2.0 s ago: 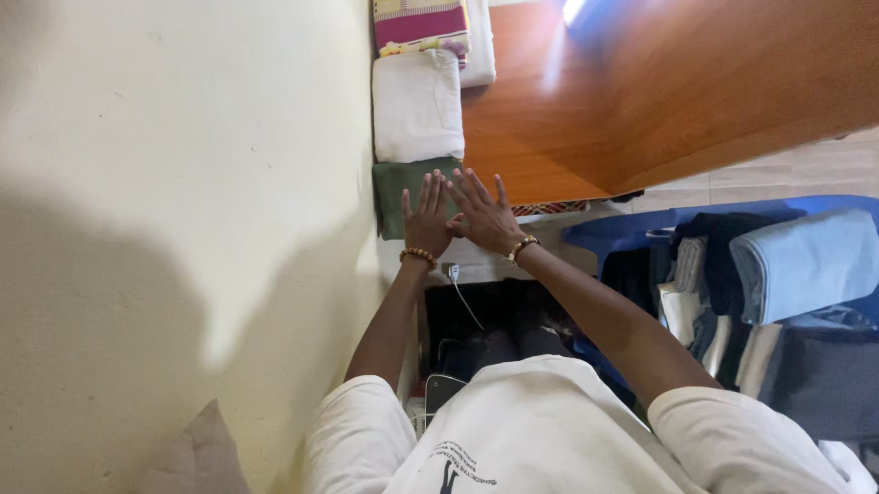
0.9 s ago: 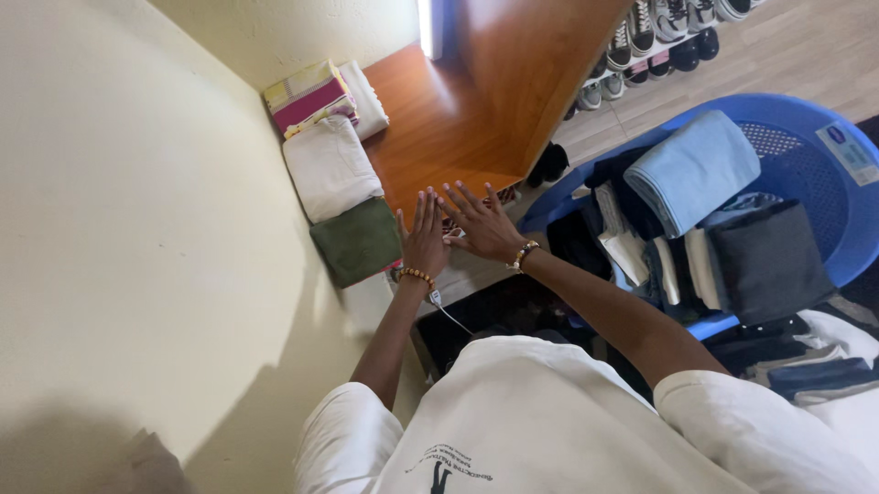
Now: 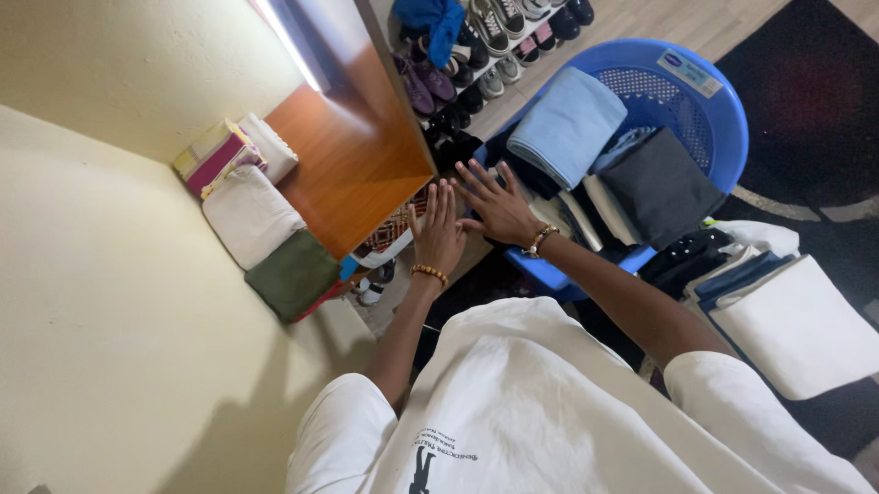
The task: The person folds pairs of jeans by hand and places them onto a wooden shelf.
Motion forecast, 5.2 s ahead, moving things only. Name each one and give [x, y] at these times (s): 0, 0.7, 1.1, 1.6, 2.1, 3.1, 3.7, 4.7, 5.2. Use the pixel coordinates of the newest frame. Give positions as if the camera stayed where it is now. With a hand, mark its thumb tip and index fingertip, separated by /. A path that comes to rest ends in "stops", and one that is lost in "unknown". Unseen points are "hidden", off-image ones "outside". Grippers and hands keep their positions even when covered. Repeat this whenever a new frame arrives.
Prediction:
left hand: [465, 225]/[450, 186] [545, 231]/[546, 194] [570, 219]/[582, 184] [563, 186]/[590, 154] [568, 182]/[602, 154] [619, 180]/[641, 148] [611, 179]/[613, 149] [618, 175]/[592, 160] [645, 151]/[629, 151]
right hand: [457, 224]/[454, 180] [538, 215]/[545, 177] [574, 198]/[589, 161] [577, 167]/[601, 131] [578, 172]/[619, 143] [659, 199]/[697, 194] [660, 218]/[694, 224] [672, 213]/[655, 224] [691, 211]/[660, 225]

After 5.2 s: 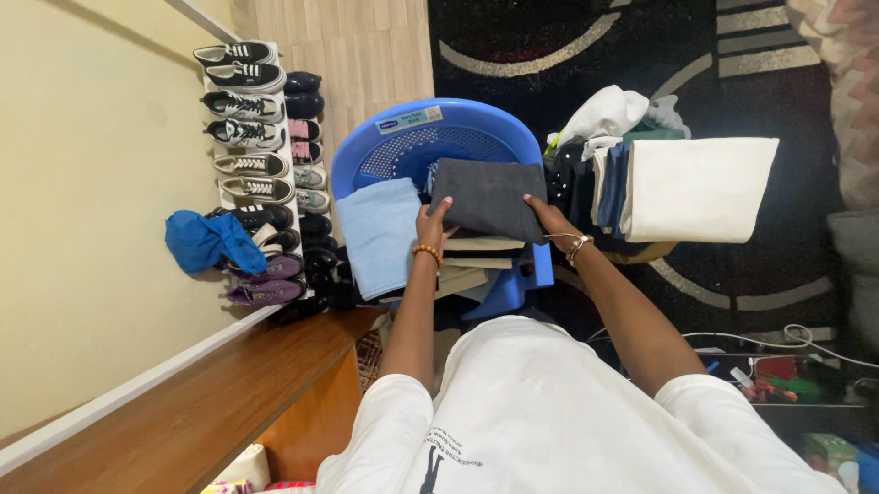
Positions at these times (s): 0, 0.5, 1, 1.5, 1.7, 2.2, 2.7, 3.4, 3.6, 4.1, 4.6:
dark grey jeans: [488, 199] [486, 204] [492, 216] [483, 208] [481, 202] [470, 203] [493, 205] [583, 177] [598, 181] [564, 200] [436, 217]
left hand: [449, 199]/[442, 202] [456, 199]/[448, 200] [450, 204]/[446, 205] [425, 197]/[443, 192] [428, 201]/[446, 188] [441, 202]/[461, 205] [497, 217]/[516, 207] [465, 212]/[481, 196] [463, 214]/[472, 193] [377, 217]/[383, 201] [291, 239]/[297, 222]
right hand: [527, 196]/[525, 214] [514, 210]/[528, 191] [481, 249]/[483, 197] [481, 229]/[488, 191] [480, 232]/[493, 189] [474, 233]/[494, 184] [516, 235]/[535, 179] [662, 211]/[668, 152] [688, 212]/[693, 148] [667, 215]/[659, 159] [526, 210]/[526, 179]

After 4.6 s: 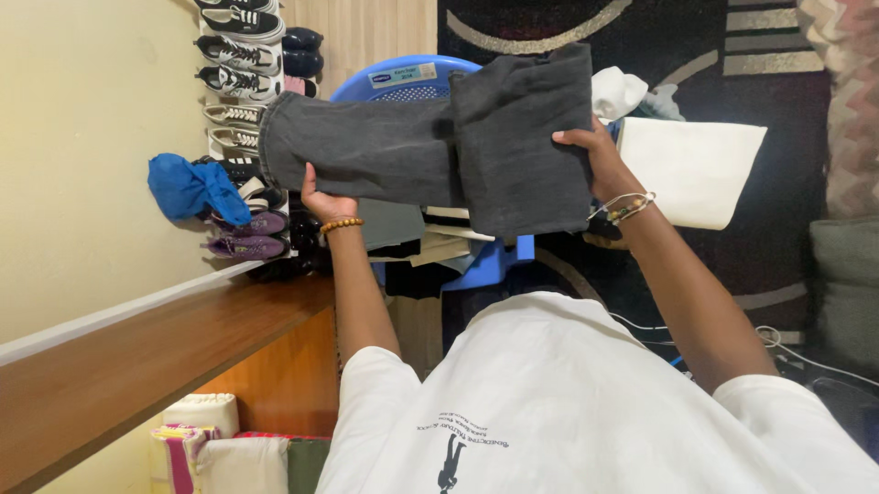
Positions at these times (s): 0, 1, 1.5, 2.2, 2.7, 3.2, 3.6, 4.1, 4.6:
dark grey jeans: [460, 148] [427, 179] [435, 182] [441, 183] [433, 167] [429, 174] [425, 175] [431, 181] [445, 180]
left hand: [307, 165]/[314, 150] [415, 198]/[376, 180] [441, 195]/[430, 181] [413, 156]/[405, 141] [394, 132]/[389, 129] [425, 184]/[413, 155] [471, 194]/[455, 169] [494, 192]/[461, 186] [522, 191]/[517, 193]
right hand: [559, 136]/[559, 110] [494, 172]/[510, 157] [493, 171]/[506, 149] [512, 180]/[524, 166] [514, 161]/[523, 146] [519, 167]/[536, 162] [499, 189]/[534, 169] [491, 202]/[520, 176] [512, 181]/[532, 174]

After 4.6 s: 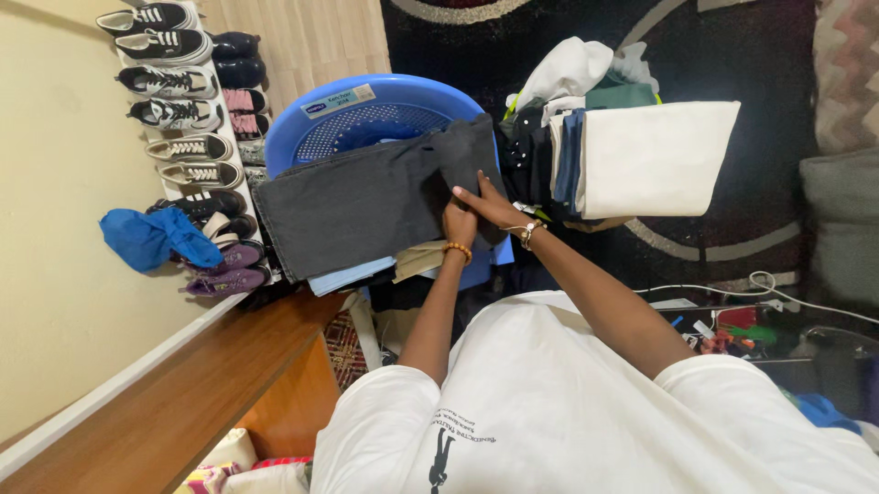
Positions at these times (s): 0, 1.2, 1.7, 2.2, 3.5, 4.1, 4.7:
dark grey jeans: [391, 196] [453, 189] [456, 189] [496, 185] [506, 188] [513, 189] [536, 203]
left hand: [473, 195]/[469, 195] [478, 194]/[485, 185] [521, 167]/[527, 154] [667, 210]/[660, 176] [623, 260]/[628, 223] [647, 240]/[656, 203] [646, 193]/[661, 167]
right hand: [458, 191]/[482, 172] [578, 163]/[570, 153] [588, 155]/[581, 144] [717, 151]/[667, 149] [675, 194]/[708, 175] [672, 194]/[676, 185] [707, 190]/[720, 176]

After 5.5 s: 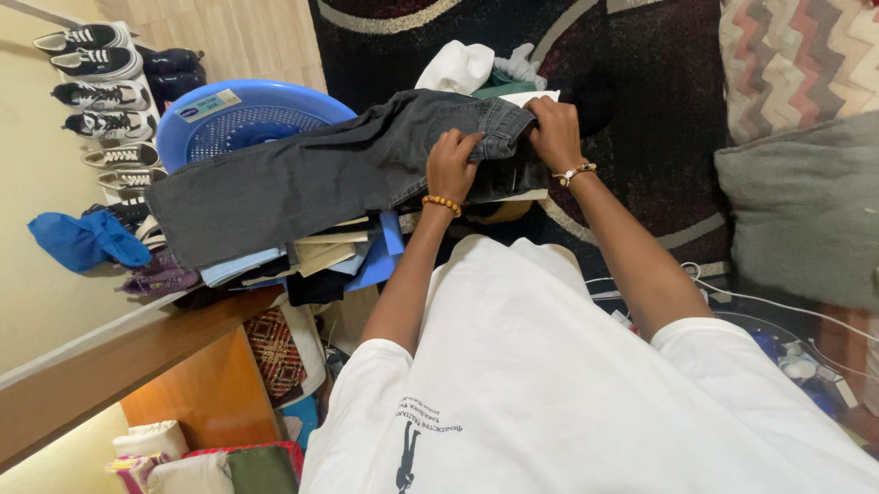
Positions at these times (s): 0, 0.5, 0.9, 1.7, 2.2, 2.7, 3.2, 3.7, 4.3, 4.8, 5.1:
dark grey jeans: [354, 167] [363, 165] [364, 163] [362, 162] [352, 165] [331, 166] [328, 178] [331, 183] [327, 180] [338, 181] [338, 177]
left hand: [472, 154]/[479, 134] [505, 192]/[514, 148] [515, 189]/[527, 149] [531, 198]/[526, 161] [520, 193]/[491, 155] [452, 158]/[423, 131] [380, 127]/[366, 116] [367, 112]/[363, 107] [364, 111]/[359, 104] [354, 136]/[348, 132] [320, 145]/[313, 150]
right hand: [529, 123]/[529, 114] [539, 112]/[554, 100] [555, 121]/[539, 99] [542, 124]/[561, 86] [491, 153]/[491, 120] [450, 141]/[461, 103] [392, 105]/[399, 99] [378, 110]/[391, 111] [368, 118]/[375, 115] [374, 117]/[380, 109] [371, 107]/[386, 99]

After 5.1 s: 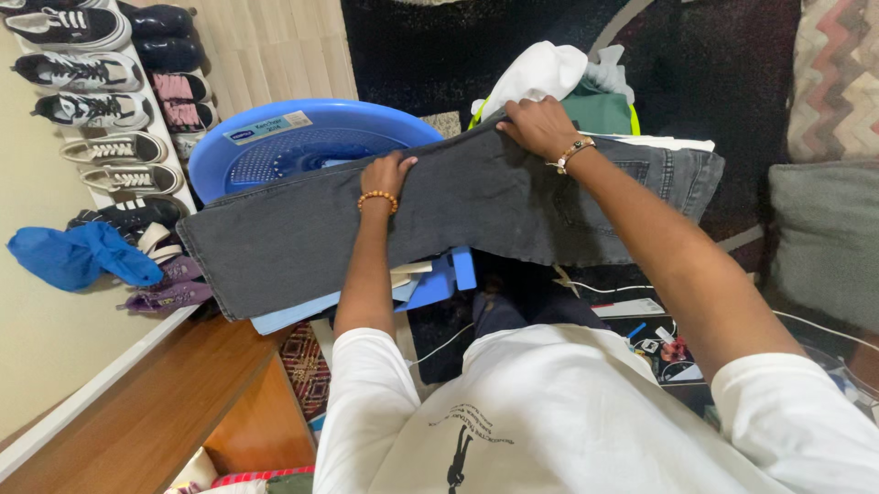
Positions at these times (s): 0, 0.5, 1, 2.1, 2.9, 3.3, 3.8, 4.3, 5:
dark grey jeans: [442, 203] [443, 202] [437, 207] [463, 207] [501, 203] [496, 201] [507, 201] [507, 197] [492, 199]
left hand: [416, 159]/[402, 162] [400, 169]/[396, 150] [495, 144]/[489, 96] [545, 146]/[532, 112] [630, 179]/[623, 141] [676, 220]/[670, 173] [698, 228]/[686, 169] [696, 222]/[686, 166] [680, 218]/[673, 173]
right hand: [499, 126]/[516, 116] [502, 136]/[524, 123] [498, 137]/[521, 105] [642, 153]/[655, 125] [687, 181]/[764, 145] [669, 182]/[729, 145] [688, 194]/[717, 187] [700, 187]/[724, 186] [699, 189]/[739, 170]

